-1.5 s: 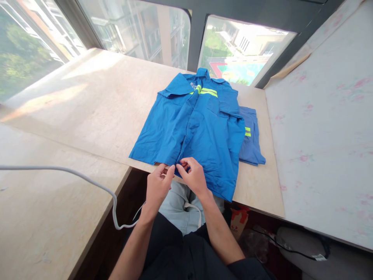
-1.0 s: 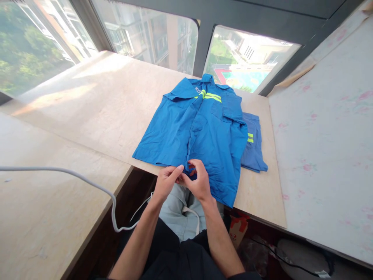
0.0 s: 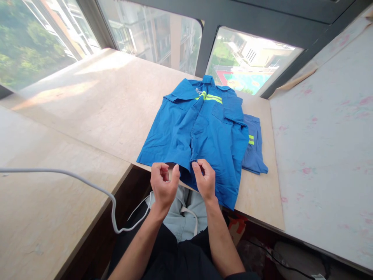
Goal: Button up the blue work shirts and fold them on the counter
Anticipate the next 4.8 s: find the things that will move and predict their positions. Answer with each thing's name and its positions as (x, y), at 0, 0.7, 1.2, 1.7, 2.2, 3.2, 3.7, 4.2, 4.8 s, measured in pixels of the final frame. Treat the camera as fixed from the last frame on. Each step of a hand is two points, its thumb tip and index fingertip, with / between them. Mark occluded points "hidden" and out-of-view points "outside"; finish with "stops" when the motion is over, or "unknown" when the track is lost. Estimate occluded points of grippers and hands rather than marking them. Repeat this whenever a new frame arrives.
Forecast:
left hand: (177, 168)/(172, 169) (187, 165)/(185, 171) (190, 166)/(186, 177) (163, 165)/(157, 175) (181, 157)/(179, 150) (191, 152)/(193, 155) (190, 153)/(194, 156) (194, 155)/(195, 152) (190, 151)/(192, 155)
right hand: (195, 163)/(194, 170) (193, 165)/(190, 171) (197, 165)/(195, 172) (227, 163)/(222, 162) (224, 167)/(226, 158) (196, 154)/(196, 152) (199, 154)/(195, 153) (199, 154)/(197, 156) (197, 151)/(195, 153)

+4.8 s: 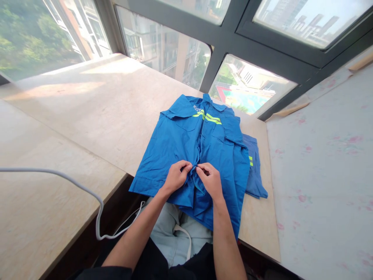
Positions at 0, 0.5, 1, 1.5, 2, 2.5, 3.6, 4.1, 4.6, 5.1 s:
blue work shirt with neon stripes: (198, 155) (194, 155) (191, 159) (192, 158) (193, 158) (193, 159) (194, 160) stops
left hand: (191, 166)/(192, 170) (170, 164)/(169, 170) (190, 159)/(190, 154) (194, 160)/(189, 157) (191, 159)/(193, 159) stops
right hand: (198, 167)/(195, 168) (217, 171)/(214, 173) (196, 162)/(192, 157) (196, 158)/(192, 157) (198, 159)/(194, 158) (196, 157)/(195, 158) (197, 160)/(194, 158) (198, 160)/(194, 159) stops

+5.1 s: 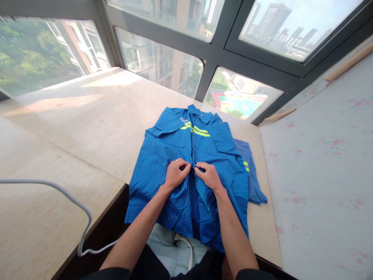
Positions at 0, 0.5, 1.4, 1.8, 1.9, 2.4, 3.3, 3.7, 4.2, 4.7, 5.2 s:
blue work shirt with neon stripes: (192, 169) (193, 169) (191, 170) (192, 176) stops
left hand: (189, 165)/(191, 168) (193, 168)/(193, 166) (177, 164)/(177, 171) (190, 172)/(189, 166) (194, 174)/(193, 163) (186, 164)/(184, 169) (183, 163)/(182, 169) (189, 168)/(189, 162) (187, 167)/(189, 164) (186, 165)/(189, 165) (185, 165)/(188, 168)
right hand: (195, 168)/(192, 168) (196, 168)/(194, 167) (210, 168)/(210, 173) (203, 181)/(207, 186) (199, 177)/(204, 185) (185, 174)/(187, 168) (194, 167)/(192, 158) (197, 167)/(193, 159) (191, 166)/(191, 166) (193, 165)/(192, 166) (194, 164)/(193, 166)

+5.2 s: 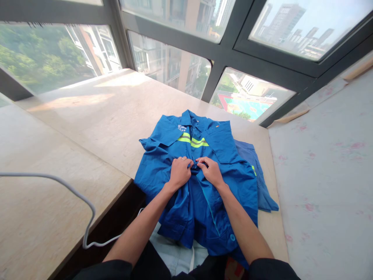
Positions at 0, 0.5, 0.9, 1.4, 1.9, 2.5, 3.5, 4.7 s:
blue work shirt with neon stripes: (195, 177) (195, 177) (196, 177) (195, 178) (195, 177) (195, 177) (196, 178) (196, 169)
left hand: (190, 164)/(192, 167) (190, 164)/(192, 167) (190, 165)/(192, 168) (195, 169)/(194, 165) (189, 166)/(193, 166) (190, 166)/(194, 166) (192, 165)/(189, 170) (191, 157)/(194, 157)
right hand: (199, 163)/(198, 165) (194, 168)/(193, 164) (196, 168)/(193, 169) (197, 165)/(195, 167) (195, 167)/(192, 168) (195, 166)/(192, 168) (211, 161)/(213, 170) (213, 158)/(214, 161)

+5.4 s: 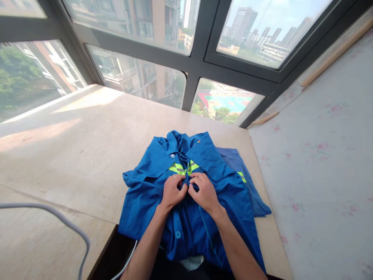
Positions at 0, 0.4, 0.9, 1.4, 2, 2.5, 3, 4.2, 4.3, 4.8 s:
blue work shirt with neon stripes: (188, 198) (189, 199) (189, 198) (189, 198) (190, 200) (191, 203) (195, 202) (195, 204) stops
left hand: (184, 184)/(186, 182) (187, 184)/(188, 182) (188, 183)/(189, 186) (189, 186)/(189, 190) (190, 184)/(188, 188) (189, 182)/(187, 188) (190, 181)/(185, 187) (188, 181)/(189, 171) (186, 180)/(188, 174) (182, 178)/(186, 173)
right hand: (192, 185)/(189, 185) (196, 183)/(193, 184) (193, 185)/(186, 181) (190, 189)/(187, 183) (192, 185)/(191, 188) (193, 186)/(192, 189) (195, 185)/(191, 185) (205, 183)/(202, 186) (203, 181)/(202, 184) (189, 189)/(180, 182)

